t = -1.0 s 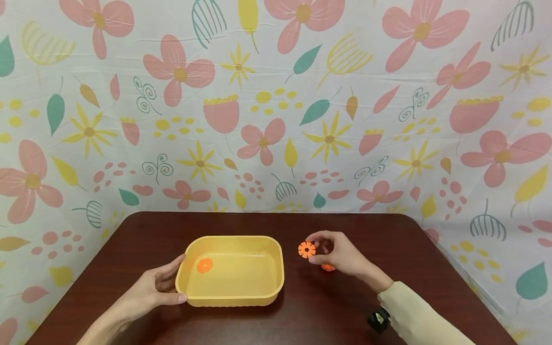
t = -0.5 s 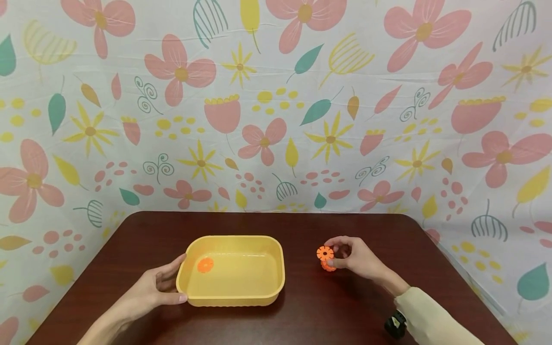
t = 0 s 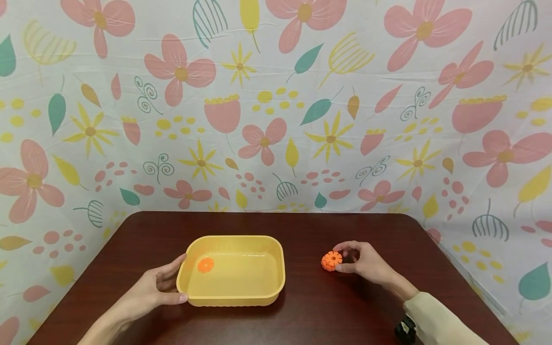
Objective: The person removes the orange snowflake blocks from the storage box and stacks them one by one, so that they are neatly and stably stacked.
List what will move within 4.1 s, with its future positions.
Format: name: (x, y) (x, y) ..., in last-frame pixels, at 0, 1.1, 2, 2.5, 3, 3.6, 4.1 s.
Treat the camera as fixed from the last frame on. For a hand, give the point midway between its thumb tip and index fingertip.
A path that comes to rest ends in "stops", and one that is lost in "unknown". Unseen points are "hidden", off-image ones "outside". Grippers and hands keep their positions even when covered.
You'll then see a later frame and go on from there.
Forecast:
right hand: (344, 259) (340, 260) (340, 260) (339, 257) (330, 255) (302, 251) (270, 252)

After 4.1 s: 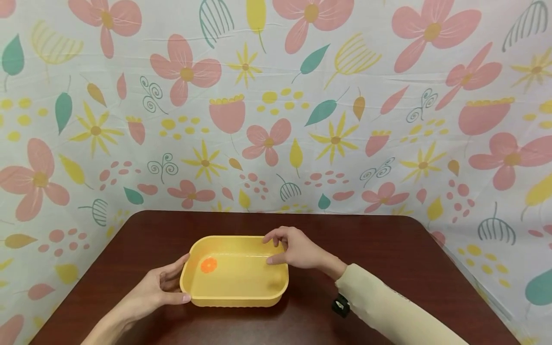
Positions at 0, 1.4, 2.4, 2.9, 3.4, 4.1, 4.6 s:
right hand: (273, 253) (233, 270) (222, 266) (220, 267) (220, 276) stops

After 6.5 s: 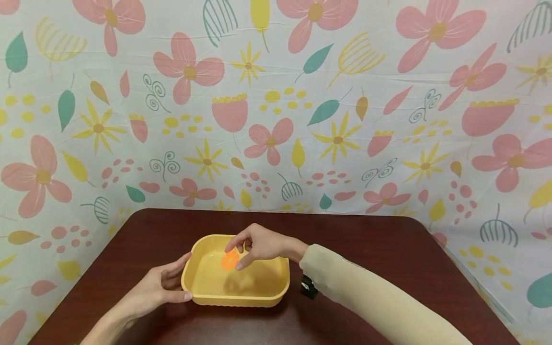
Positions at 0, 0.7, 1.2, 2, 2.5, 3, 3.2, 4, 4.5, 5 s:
orange snowflake block: (229, 260) (258, 252) (285, 249) (316, 254) (332, 258) (335, 260) stops
right hand: (240, 262) (269, 253) (296, 251) (327, 255) (343, 258) (345, 260) stops

